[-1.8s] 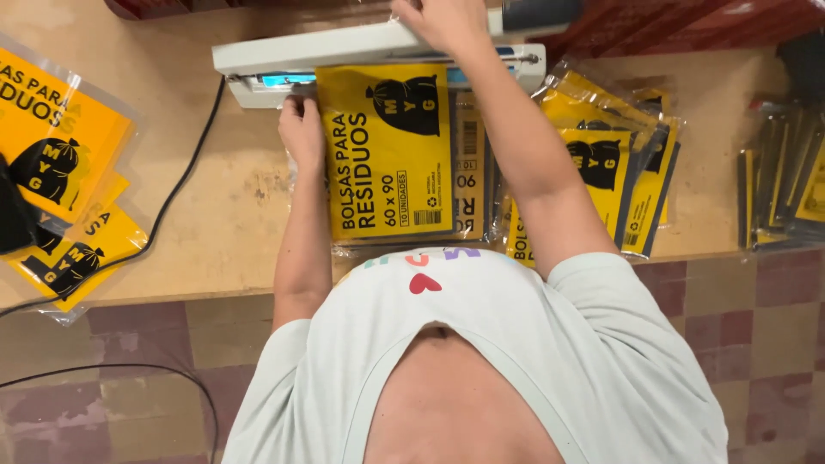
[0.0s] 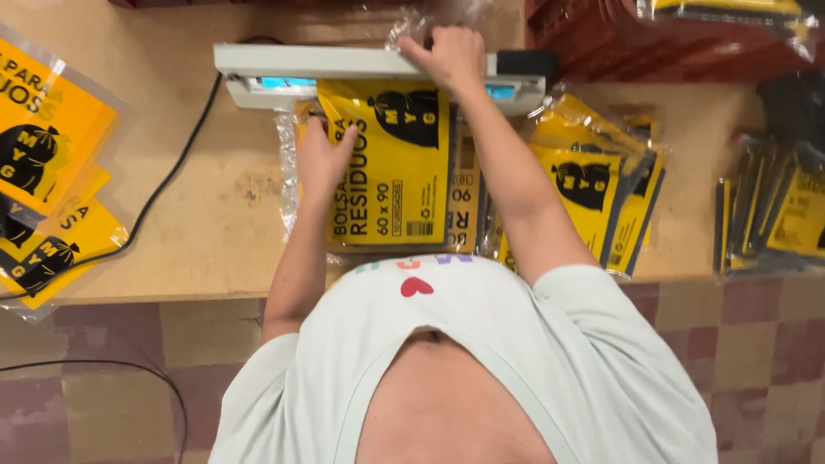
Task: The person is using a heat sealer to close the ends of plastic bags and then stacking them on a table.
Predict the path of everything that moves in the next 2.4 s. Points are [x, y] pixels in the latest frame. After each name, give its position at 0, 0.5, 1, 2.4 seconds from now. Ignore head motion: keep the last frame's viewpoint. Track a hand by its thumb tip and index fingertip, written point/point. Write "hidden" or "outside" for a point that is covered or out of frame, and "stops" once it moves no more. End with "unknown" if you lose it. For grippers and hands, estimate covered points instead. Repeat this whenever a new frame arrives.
white heat sealer with black handle: [384, 72] [379, 78] [333, 57] [333, 57]
yellow 60x90 trash bag pack: [389, 161] [404, 175] [525, 213] [581, 239]
stack of yellow trash bag packs: [590, 193] [590, 193] [590, 193] [631, 228]
left hand: [355, 129]/[337, 135] [359, 153]/[356, 159] [483, 217]/[474, 183] [597, 241]/[563, 212]
right hand: [398, 38]/[436, 59] [453, 115]/[477, 82] [559, 218]/[565, 205] [592, 262]/[609, 266]

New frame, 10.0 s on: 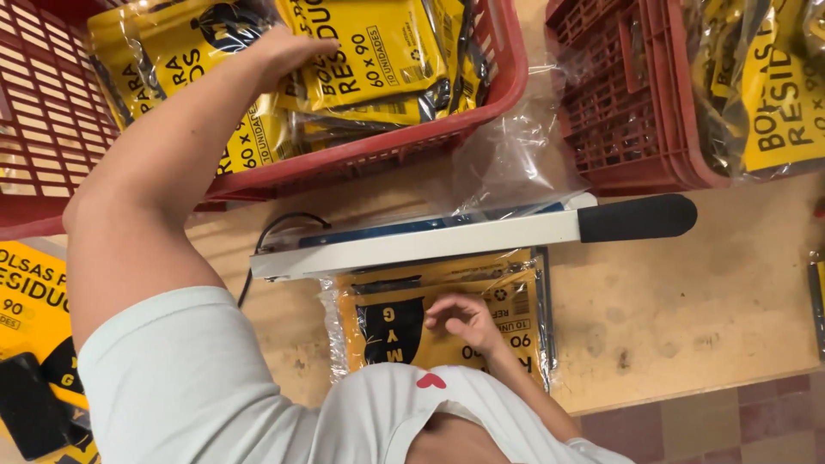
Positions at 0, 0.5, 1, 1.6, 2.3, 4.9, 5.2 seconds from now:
bunch of yellow trash bag packs: [374, 52] [397, 35] [329, 199] [238, 421] [258, 388] [247, 372] [247, 372]
yellow 60x90 trash bag pack: hidden hidden hidden [233, 423] [267, 387] [462, 342] [465, 338]
left hand: [340, 49]/[325, 59] [358, 14]/[348, 12] unknown
right hand: [445, 322]/[432, 315] [442, 315]/[431, 308] [447, 311]/[402, 313] [294, 377]/[289, 340] [296, 301]/[304, 288] unknown

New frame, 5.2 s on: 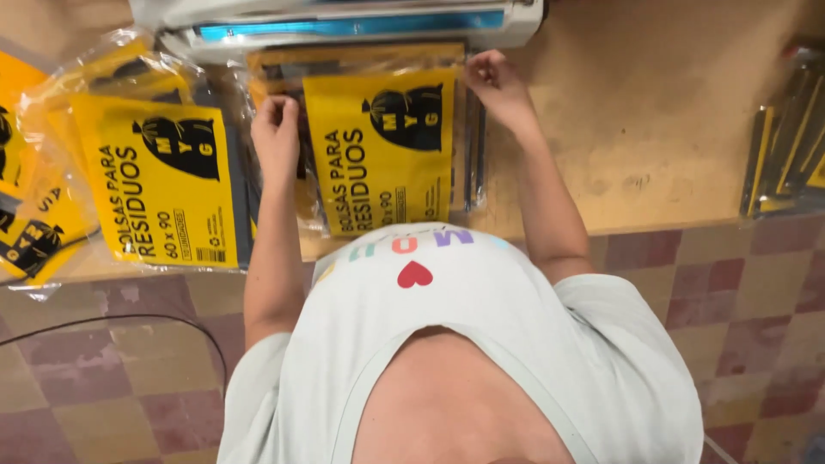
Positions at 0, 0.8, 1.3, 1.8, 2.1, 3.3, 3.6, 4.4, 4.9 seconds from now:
white heat sealer with black handle: [348, 19] [337, 10] [340, 2] [341, 15] [338, 13] [334, 36] [332, 45] stops
yellow 60x90 trash bag pack: [380, 155] [366, 113] [361, 114] [366, 119] [366, 118] [367, 106] [378, 148] [383, 165] [378, 156]
left hand: [289, 104]/[296, 112] [261, 43]/[273, 47] [259, 46]/[267, 54] [296, 82]/[290, 89] [303, 85]/[295, 96] [305, 106]/[303, 108] [324, 132]/[318, 129] [302, 104]/[296, 116] [279, 90]/[296, 83]
right hand: [465, 69]/[469, 66] outside outside outside outside unknown

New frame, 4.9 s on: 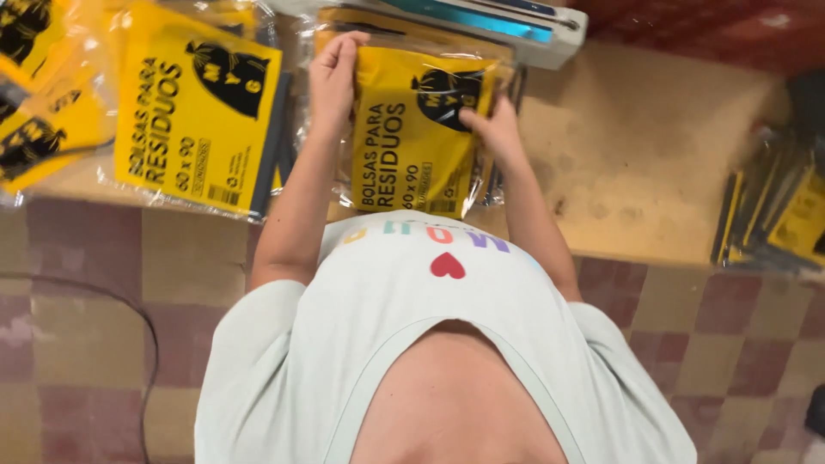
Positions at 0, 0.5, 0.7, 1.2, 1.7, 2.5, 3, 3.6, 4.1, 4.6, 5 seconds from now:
white heat sealer with black handle: [438, 19] [438, 19] [438, 19] [438, 19] [438, 19] outside outside outside outside outside [447, 3]
yellow 60x90 trash bag pack: [415, 131] [563, 153] [560, 157] [567, 168] stops
yellow 60x90 trash bag pack: [200, 110] [204, 113] [199, 106] [249, 83] [436, 128] [413, 94] stops
left hand: [349, 41]/[366, 39] [135, 42]/[104, 39] [137, 45]/[127, 42] [248, 99]/[253, 120] [364, 63]/[352, 66] [333, 1]/[339, 12] [326, 3]/[332, 18] [362, 57]/[351, 73] [370, 62]/[364, 70] [380, 62]/[365, 68] [364, 62]/[365, 71]
right hand: [465, 106]/[485, 83] [595, 140]/[612, 133] [596, 124]/[637, 124] [388, 138]/[407, 62] [489, 101]/[507, 82] outside unknown

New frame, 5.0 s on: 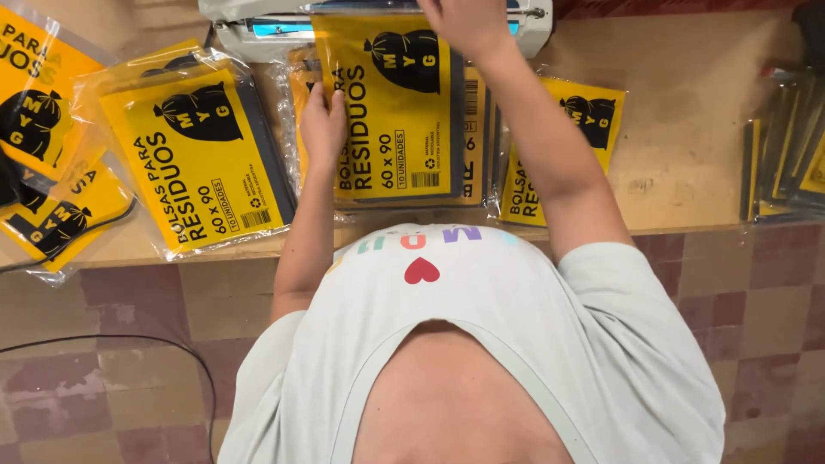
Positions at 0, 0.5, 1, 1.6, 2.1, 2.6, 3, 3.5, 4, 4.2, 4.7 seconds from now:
white heat sealer with black handle: [396, 22] [408, 42] [408, 42] [408, 42] [408, 42] [408, 42] [408, 42] [385, 26] [369, 15] [363, 11] [355, 11]
yellow 60x90 trash bag pack: [389, 108] [401, 127] [564, 143] [569, 159] stops
yellow 60x90 trash bag pack: [198, 159] [198, 159] [198, 159] [207, 163] [291, 119] [400, 120] [392, 109] [386, 106] stops
left hand: [339, 89]/[342, 96] [362, 120]/[363, 113] [153, 134]/[128, 141] [105, 132]/[114, 149] [230, 155]/[228, 169] [325, 89]/[323, 98] [303, 48]/[312, 52] [299, 49]/[309, 56] [298, 43]/[295, 47] [347, 139]/[384, 127] [368, 329]/[499, 314]

